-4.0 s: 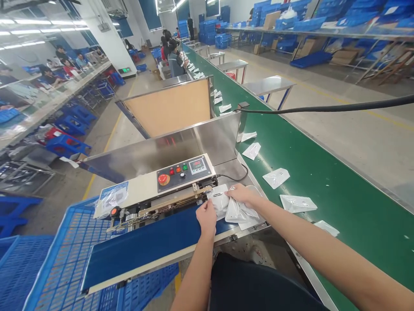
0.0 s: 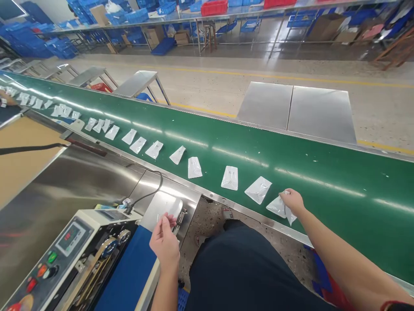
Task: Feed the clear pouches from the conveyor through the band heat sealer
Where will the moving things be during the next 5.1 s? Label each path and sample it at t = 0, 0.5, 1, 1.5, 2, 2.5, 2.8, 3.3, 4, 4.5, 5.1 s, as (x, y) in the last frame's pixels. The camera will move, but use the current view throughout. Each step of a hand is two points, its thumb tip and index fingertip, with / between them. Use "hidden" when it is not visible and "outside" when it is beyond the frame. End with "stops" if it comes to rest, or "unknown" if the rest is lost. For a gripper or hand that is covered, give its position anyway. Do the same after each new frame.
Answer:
clear plastic pouch: (290, 214) (219, 212) (163, 259) (160, 238) (151, 258) (144, 272) (158, 241) (145, 252) (135, 262) (128, 254) outside
clear plastic pouch: (278, 206) (208, 209) (122, 290) (133, 264) (125, 281) (115, 276) (130, 251) (122, 270) outside outside hidden
clear plastic pouch: (258, 189) (220, 192) (160, 230) (149, 232) (126, 276) (126, 276) (126, 276) (126, 276) hidden hidden hidden
left hand: (165, 217)/(167, 213) (178, 228)/(177, 219) (147, 243)/(156, 233) (139, 237)/(146, 234) (114, 288)/(114, 284) (129, 259)/(146, 243) (137, 238)/(148, 248) (118, 272)/(131, 265) (137, 250)/(144, 240) (128, 251)/(139, 246) (106, 290)/(110, 282)
right hand: (278, 193)/(279, 193) (215, 194)/(224, 198) (150, 237)/(161, 232) (147, 225)/(155, 221) (131, 247)/(141, 240) (133, 247)/(144, 241) (147, 222)/(159, 221) (132, 241)/(145, 238) (137, 243)/(149, 239) (137, 232)/(146, 231) (276, 181)/(299, 184)

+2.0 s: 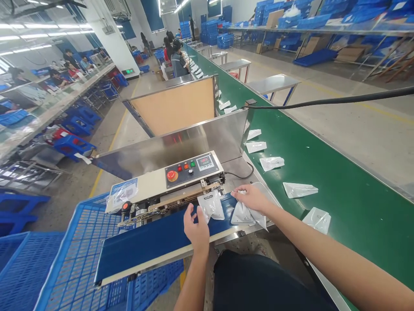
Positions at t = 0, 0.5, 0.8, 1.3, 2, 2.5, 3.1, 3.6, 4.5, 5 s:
clear plastic pouch: (259, 218) (265, 224) (272, 213) (249, 208) (244, 207) (227, 196) (192, 202) (192, 202) (192, 202) hidden
clear plastic pouch: (241, 213) (238, 204) (240, 197) (217, 201) (174, 218) (174, 218) hidden hidden hidden hidden
clear plastic pouch: (370, 245) (370, 245) (370, 245) (370, 245) (370, 245) (370, 245) (370, 245) outside (296, 215) (263, 205)
clear plastic pouch: (317, 219) (317, 219) (317, 219) (317, 219) (317, 219) (317, 219) (317, 219) (317, 219) (367, 207) (255, 200)
clear plastic pouch: (299, 189) (299, 189) (299, 189) (299, 189) (299, 189) (299, 189) (299, 189) (299, 189) (337, 201) (235, 190)
left hand: (205, 204)/(200, 201) (231, 200)/(237, 201) (232, 192)/(234, 205) (209, 198)/(211, 201) (231, 199)/(231, 197) (218, 192)/(220, 196) (205, 202)/(204, 199) (248, 188)/(244, 186) (270, 207)/(267, 201) (225, 195)/(226, 205)
right hand: (228, 193)/(232, 195) (241, 196)/(240, 199) (245, 188)/(253, 196) (226, 189)/(233, 196) (241, 196)/(240, 200) (229, 187)/(233, 192) outside outside (289, 210)/(288, 220) (240, 189)/(244, 192)

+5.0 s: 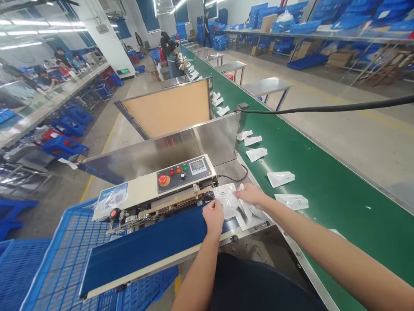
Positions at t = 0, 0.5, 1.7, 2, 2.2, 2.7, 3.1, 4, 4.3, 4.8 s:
clear plastic pouch: (256, 211) (252, 221) (249, 213) (242, 218) (233, 217) (237, 222) (237, 229) (234, 200) (225, 200) (194, 208)
clear plastic pouch: (245, 211) (229, 216) (219, 205) (187, 225) (187, 225) (187, 225) (187, 225) (187, 225) hidden hidden
clear plastic pouch: (226, 199) (197, 213) (95, 256) (95, 256) (95, 256) hidden hidden hidden hidden hidden
left hand: (219, 200)/(220, 211) (202, 216)/(197, 211) (216, 196)/(217, 210) (194, 210)/(194, 208) (237, 225)/(229, 214) (229, 207)/(233, 205) (225, 205)/(224, 201) (227, 193)/(230, 202) (219, 195)/(220, 198) (186, 212)/(180, 208)
right hand: (234, 194)/(238, 196) (222, 198)/(229, 202) (227, 192)/(235, 196) (218, 195)/(226, 201) (227, 186)/(227, 197) (235, 209)/(234, 213) (230, 212)/(229, 205) (239, 193)/(240, 197) (230, 192)/(231, 196) (249, 203)/(245, 209)

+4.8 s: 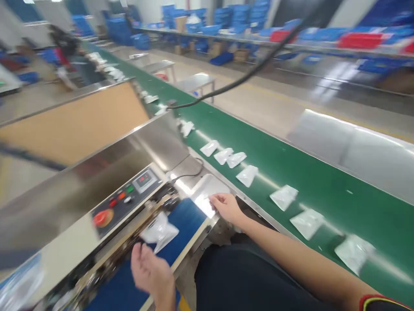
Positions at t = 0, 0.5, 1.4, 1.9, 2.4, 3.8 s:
clear plastic pouch: (354, 252) (366, 261) (278, 201) (218, 236) (203, 212) (204, 209)
clear plastic pouch: (307, 223) (307, 223) (268, 196) (213, 231) (199, 209) (183, 207)
clear plastic pouch: (284, 197) (284, 197) (263, 187) (201, 215) (183, 207) outside
left hand: (149, 241)/(141, 240) (215, 185)/(212, 184) (221, 210)/(216, 206) (194, 216)/(199, 219) (178, 205)/(183, 210) (183, 206)/(188, 209)
right hand: (210, 195)/(210, 201) (365, 245)/(373, 251) (267, 188)/(267, 192) (199, 214)/(204, 215) (186, 198)/(192, 196) (192, 194)/(197, 195)

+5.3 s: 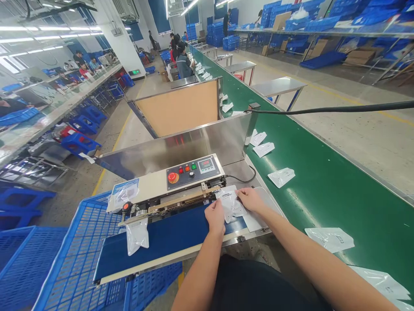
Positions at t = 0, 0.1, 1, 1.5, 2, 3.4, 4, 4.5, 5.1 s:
clear plastic pouch: hidden hidden hidden outside outside (259, 221) (265, 234) (274, 225) (254, 221)
clear plastic pouch: (338, 217) (338, 217) (338, 217) outside outside (253, 217) (255, 230) (266, 221) (244, 217)
clear plastic pouch: (382, 285) (382, 285) (382, 285) (382, 285) (377, 300) (238, 208) (232, 209) (241, 203) (218, 205)
clear plastic pouch: (330, 238) (330, 238) (330, 238) (330, 238) (366, 284) (212, 208) (174, 221) stops
left hand: (222, 196)/(224, 200) (214, 198)/(216, 202) (250, 198)/(245, 194) (254, 202)/(250, 199) (241, 208)/(238, 205) (202, 204)/(203, 206) (222, 206)/(229, 204) (234, 201)/(240, 212) (209, 203)/(214, 214)
right hand: (234, 191)/(239, 200) (225, 191)/(229, 201) unknown

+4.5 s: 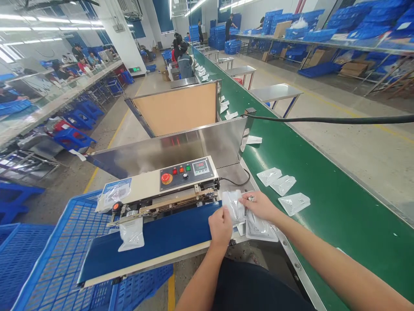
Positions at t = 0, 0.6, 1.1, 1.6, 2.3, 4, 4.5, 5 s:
clear plastic pouch: (264, 230) (246, 225) (245, 236) (262, 234) (249, 218) (207, 210) hidden hidden
clear plastic pouch: (256, 225) (235, 221) (238, 227) (240, 222) (226, 203) (120, 236) hidden hidden
clear plastic pouch: (234, 206) (210, 208) (179, 222) (179, 222) (179, 222) hidden hidden hidden
clear plastic pouch: (338, 204) (338, 204) (338, 204) (338, 204) (338, 204) (338, 204) (338, 204) outside
left hand: (227, 205)/(232, 216) (202, 206)/(207, 216) (231, 216)/(235, 220) (230, 212)/(234, 212) (218, 198)/(219, 200) (199, 206)/(200, 207) (209, 208)/(205, 204) (254, 204)/(247, 200)
right hand: (238, 199)/(243, 206) (219, 201)/(223, 203) (227, 200)/(227, 193) (241, 208)/(242, 212) (233, 196)/(237, 199) (215, 197)/(217, 202) unknown

